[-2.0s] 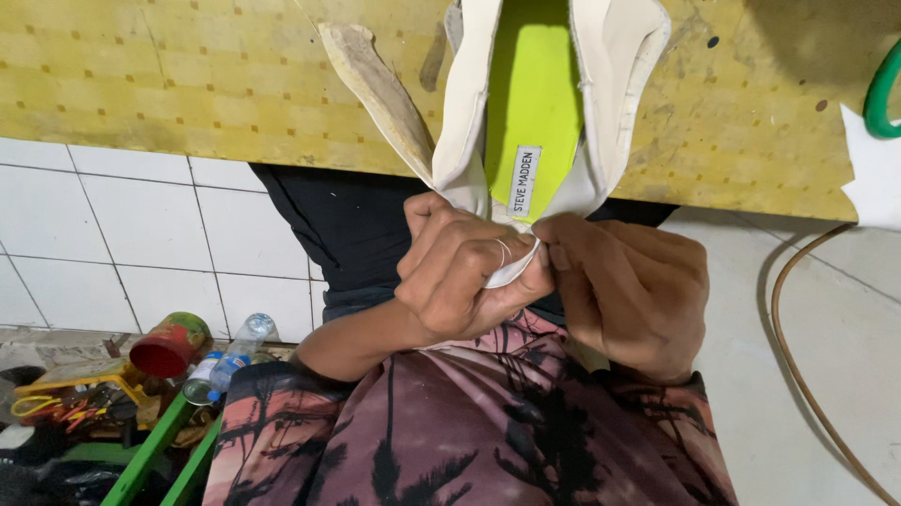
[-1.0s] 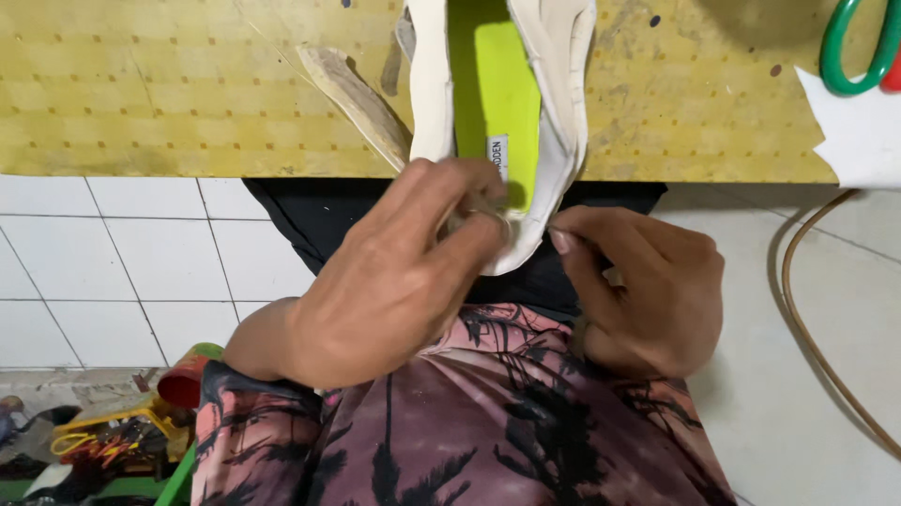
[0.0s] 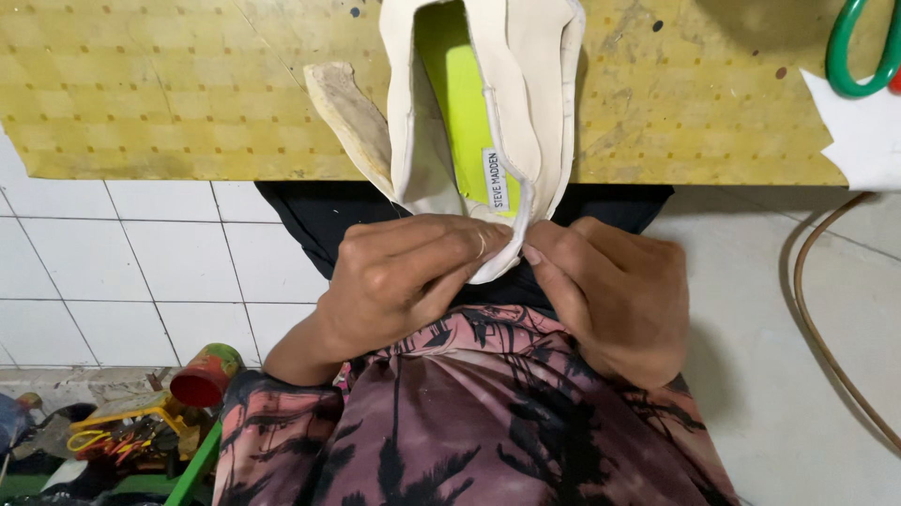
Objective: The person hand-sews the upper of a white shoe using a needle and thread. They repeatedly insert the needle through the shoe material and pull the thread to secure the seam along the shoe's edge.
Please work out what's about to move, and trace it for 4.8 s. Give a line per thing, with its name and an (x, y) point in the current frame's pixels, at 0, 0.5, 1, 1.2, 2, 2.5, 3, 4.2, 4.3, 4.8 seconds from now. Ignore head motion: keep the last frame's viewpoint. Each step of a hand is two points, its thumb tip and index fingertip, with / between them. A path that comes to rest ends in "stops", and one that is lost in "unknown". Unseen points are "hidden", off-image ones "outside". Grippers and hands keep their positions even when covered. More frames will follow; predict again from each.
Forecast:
white shoe with lime insole: (476, 119) (467, 122) (471, 120) (474, 119) (473, 125) (462, 123) (476, 121) (467, 129) stops
sewing needle: (554, 252) (557, 261) (545, 260) (544, 258) (538, 253) (534, 249) (536, 253) hidden hidden hidden
white thread: (481, 243) (501, 245) (507, 238) (508, 238) (578, 227) (483, 222) (492, 227) (464, 257) (451, 267) (443, 254)
left hand: (485, 250)/(496, 246) (491, 244)/(496, 252) (475, 229)/(480, 254) (479, 232)/(478, 263) (494, 246)/(516, 233) (510, 246)/(511, 234) (520, 243)/(519, 232) (510, 261)/(489, 259) (503, 264)/(483, 263) (498, 261)/(480, 257)
right hand: (544, 246)/(531, 244) (600, 272)/(586, 278) (552, 307)/(559, 258) (562, 265)/(559, 242) (839, 265)/(835, 276) (542, 245)/(545, 238) (546, 247)/(546, 241) (611, 247)/(600, 205) (609, 266)/(592, 224) (542, 278)/(522, 264)

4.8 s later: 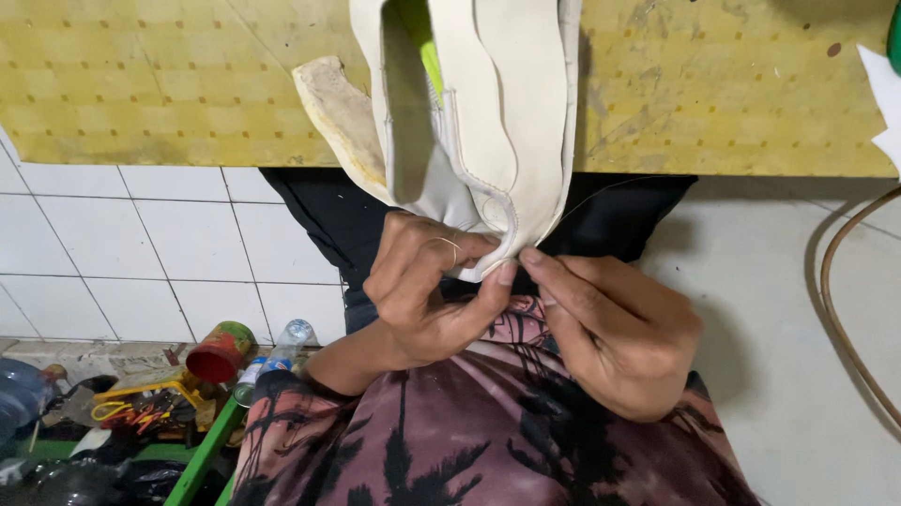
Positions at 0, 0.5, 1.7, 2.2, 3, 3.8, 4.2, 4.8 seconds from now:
white shoe with lime insole: (472, 112) (472, 112) (473, 114) (485, 103) (490, 100) (495, 101) stops
sewing needle: hidden hidden hidden hidden hidden (559, 238) (563, 238) (597, 259)
white thread: (449, 247) (453, 244) (467, 252) (475, 250) (481, 246) (525, 233) (522, 244) (531, 243)
left hand: (508, 257)/(489, 251) (511, 249)/(495, 247) (514, 243)/(499, 250) (510, 237)/(489, 261) (524, 233)/(502, 244) (532, 274)/(520, 285) (529, 254)/(530, 241) (515, 250)/(512, 261)
right hand: (556, 274)/(535, 260) (551, 267)/(534, 248) (563, 250)/(529, 246) (547, 230)/(512, 227) (552, 239)/(536, 228) (587, 239)/(573, 243) (585, 238)/(574, 244) (655, 287)/(629, 295)

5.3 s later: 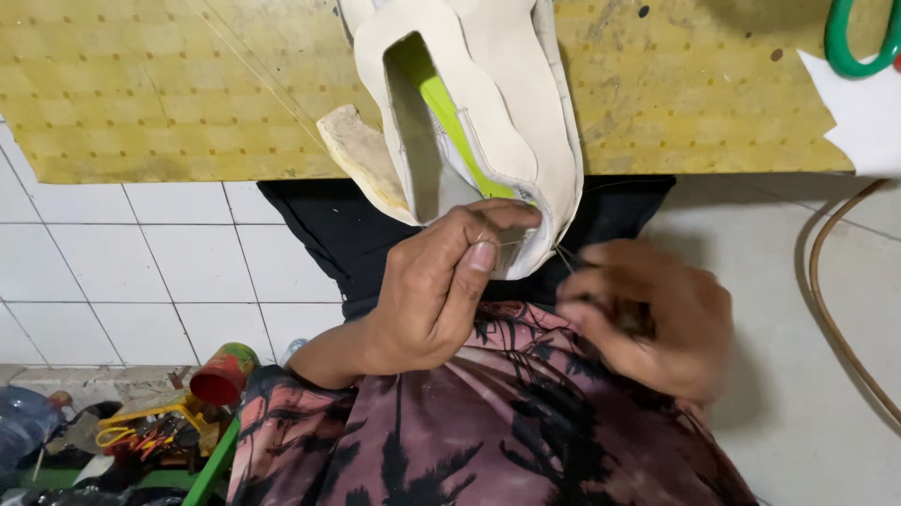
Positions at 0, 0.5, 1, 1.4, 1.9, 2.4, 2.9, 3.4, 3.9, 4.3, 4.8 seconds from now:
white shoe with lime insole: (465, 119) (450, 123) (455, 129) (434, 136) (391, 117) (390, 120) (388, 120) (388, 117) (383, 117) (391, 116) (390, 120)
sewing needle: (567, 257) hidden hidden hidden hidden hidden hidden (545, 196) hidden hidden hidden
white thread: (521, 243) (586, 237) (554, 260) (456, 268) hidden hidden hidden hidden (472, 218) (475, 213) hidden
left hand: (479, 245)/(492, 264) (435, 249)/(457, 272) (494, 267)/(495, 227) (483, 272)/(471, 255) (494, 230)/(490, 203) (496, 224)/(492, 224) (496, 228)/(493, 215) (497, 229)/(493, 211) (502, 226)/(497, 216) (503, 224)/(500, 210) (498, 220)/(458, 262)
right hand: (571, 305)/(574, 299) (678, 278)/(693, 228) (586, 257)/(587, 244) (530, 257)/(539, 249) (545, 223)/(547, 181) (546, 207)/(546, 208) (538, 211)/(537, 208) (560, 184)/(551, 179) (530, 196)/(537, 201) (549, 206)/(544, 210) (542, 225)/(540, 225)

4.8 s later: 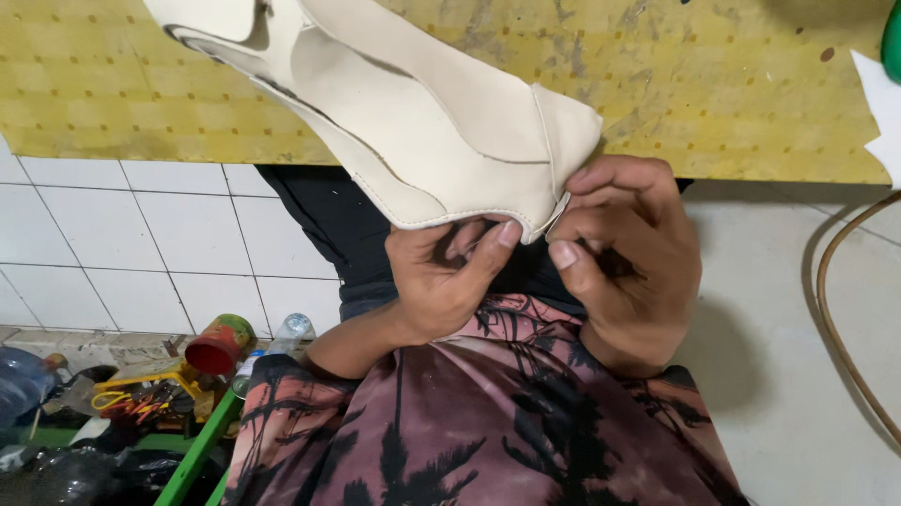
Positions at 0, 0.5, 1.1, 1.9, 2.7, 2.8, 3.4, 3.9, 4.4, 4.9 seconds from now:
white shoe with lime insole: (400, 110) (398, 108) (425, 96) (418, 106) (414, 112) (413, 111) (414, 108) (412, 110) (409, 115) (401, 117)
left hand: (511, 226)/(465, 268) (513, 223)/(492, 239) (484, 215)/(479, 210) (491, 238)/(471, 227) (474, 232)/(461, 228) (474, 230)/(460, 227) (470, 224)/(462, 224) (469, 222)/(460, 225) (469, 224)/(461, 224) (462, 220)/(457, 227)
right hand: (560, 238)/(556, 233) (556, 241)/(547, 241) (527, 241)/(523, 238) (539, 222)/(544, 213) (525, 254)/(499, 236) (527, 252)/(497, 236) (515, 234)/(495, 230) (522, 231)/(493, 228) (513, 228)/(484, 228) (508, 227)/(480, 234)

